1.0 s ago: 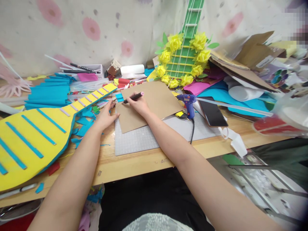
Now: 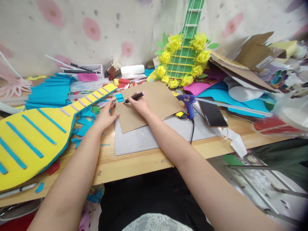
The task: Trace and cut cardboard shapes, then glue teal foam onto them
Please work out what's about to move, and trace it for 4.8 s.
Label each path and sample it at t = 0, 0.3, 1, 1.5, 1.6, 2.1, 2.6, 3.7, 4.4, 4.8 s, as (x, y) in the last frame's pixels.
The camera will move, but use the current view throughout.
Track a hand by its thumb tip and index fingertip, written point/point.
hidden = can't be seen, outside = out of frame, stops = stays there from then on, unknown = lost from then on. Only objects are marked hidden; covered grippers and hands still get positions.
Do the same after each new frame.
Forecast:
black marker with pink end: (135, 98) (135, 97) (138, 97) (138, 96) (137, 96) (141, 94) stops
right hand: (129, 98)/(132, 100) (129, 97)/(133, 100) (132, 97)/(134, 99) (132, 97)/(135, 99) (132, 97)/(135, 99) (135, 95)/(137, 96) (133, 93)/(136, 96) (132, 96)/(136, 97) (134, 95)/(138, 97) (134, 95)/(138, 97)

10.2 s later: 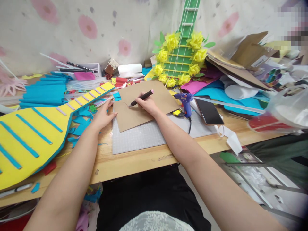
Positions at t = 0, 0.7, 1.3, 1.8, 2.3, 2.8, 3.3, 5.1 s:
black marker with pink end: (141, 98) (142, 97) (142, 98) (144, 98) (141, 104) (142, 105) (142, 104) (141, 107)
right hand: (135, 99)/(138, 101) (135, 99)/(138, 101) (136, 100)/(139, 102) (137, 97)/(140, 100) (134, 104)/(138, 106) (135, 105)/(139, 107) (135, 105)/(139, 107) (134, 107)/(138, 109)

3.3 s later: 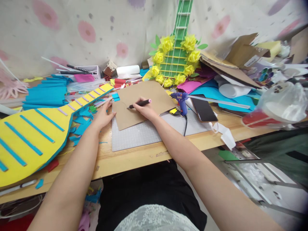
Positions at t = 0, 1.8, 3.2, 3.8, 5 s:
black marker with pink end: (140, 104) (139, 107) (139, 108) (138, 110) (138, 111)
right hand: (134, 105)/(137, 106) (132, 107)/(136, 109) (133, 109)/(136, 111) (132, 110)/(135, 112) (131, 111)/(134, 112)

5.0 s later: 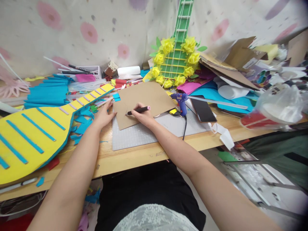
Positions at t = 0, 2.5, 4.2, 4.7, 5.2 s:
right hand: (132, 111)/(134, 112) (128, 113)/(131, 114) stops

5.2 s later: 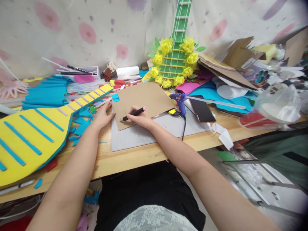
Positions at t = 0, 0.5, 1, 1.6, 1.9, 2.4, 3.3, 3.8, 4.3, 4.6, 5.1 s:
black marker with pink end: (134, 114) (135, 113) (135, 113) (135, 114) (141, 108) (153, 102) (157, 99) (171, 96) (156, 98) (157, 101) (159, 100)
brown cardboard sheet: (142, 104) (142, 104) (142, 104) (142, 104) (142, 104) (142, 104) (138, 105) (98, 56) (90, 56) (107, 62) (107, 59)
left hand: (116, 113)/(112, 99) (116, 113)/(112, 99) (115, 113)/(112, 99) (115, 113)/(111, 99) (114, 112)/(111, 99) (98, 106)/(96, 93) (115, 103)/(113, 103) (79, 93)/(78, 90) (113, 105)/(108, 105) (118, 105)/(115, 105) (118, 107)/(114, 103)
right hand: (127, 116)/(130, 117) (129, 115)/(132, 116) (129, 115)/(132, 116) (129, 116)/(131, 117) (135, 108)/(137, 110) (147, 98)/(149, 102) (153, 95)/(154, 98) (170, 87)/(167, 84) (144, 97)/(150, 93) (143, 99)/(147, 95) (146, 98)/(150, 94)

